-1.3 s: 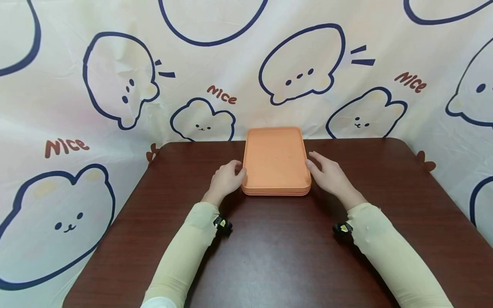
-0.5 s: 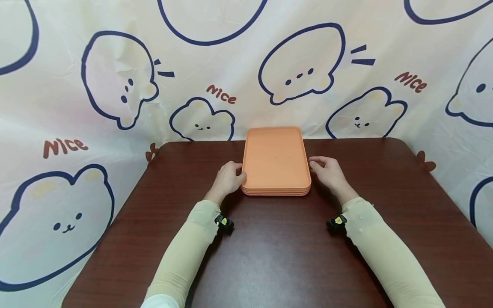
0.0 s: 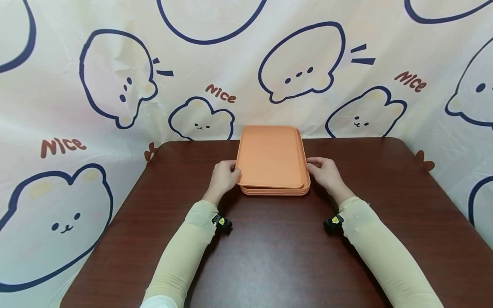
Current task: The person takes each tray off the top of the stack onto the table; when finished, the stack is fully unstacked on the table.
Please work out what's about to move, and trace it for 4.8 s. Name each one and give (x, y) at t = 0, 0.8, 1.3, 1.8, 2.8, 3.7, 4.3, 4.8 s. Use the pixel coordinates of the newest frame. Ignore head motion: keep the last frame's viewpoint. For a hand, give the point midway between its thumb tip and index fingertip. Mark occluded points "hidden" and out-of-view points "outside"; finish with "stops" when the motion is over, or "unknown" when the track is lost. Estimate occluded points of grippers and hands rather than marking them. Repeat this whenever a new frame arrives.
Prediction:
orange plastic tray: (270, 156) (253, 156) (243, 156) (226, 156) (190, 162) stops
left hand: (235, 166) (215, 164) (204, 163) (187, 165) (150, 171) (149, 175) (154, 178) (180, 160)

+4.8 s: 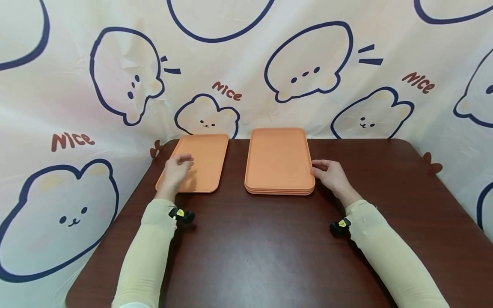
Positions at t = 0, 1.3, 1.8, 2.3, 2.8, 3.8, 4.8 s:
orange plastic tray: (279, 158) (281, 158) (262, 158) (250, 158) (250, 158) (266, 157) (314, 160)
left hand: (185, 158) (240, 169) (222, 168) (213, 166) stops
right hand: (306, 165) (302, 168) (285, 168) (275, 168) (274, 169) (292, 164) (342, 169)

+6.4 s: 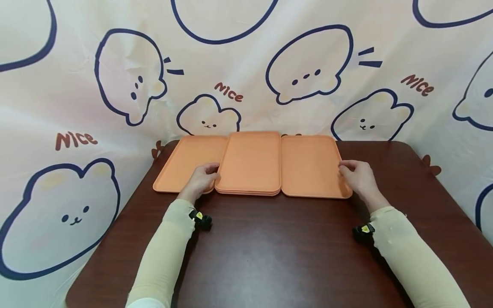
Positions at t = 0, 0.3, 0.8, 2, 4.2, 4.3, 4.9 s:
orange plastic tray: (250, 161) (250, 161) (250, 161) (260, 159) (381, 169) stops
right hand: (334, 165) (310, 165) (281, 168) (288, 163) (419, 170) (409, 165) (327, 155)

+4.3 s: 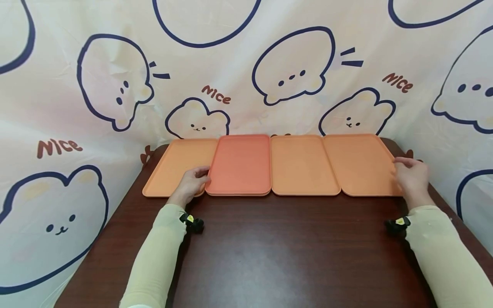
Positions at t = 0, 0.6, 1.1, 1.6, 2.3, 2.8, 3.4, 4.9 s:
coral pink plastic tray: (240, 164) (240, 164) (240, 164) (240, 164) (253, 161) (278, 161) (285, 153) (280, 222)
right hand: (392, 160) (315, 154) (276, 158) (264, 160) (277, 154) (302, 152) (309, 139) (268, 182)

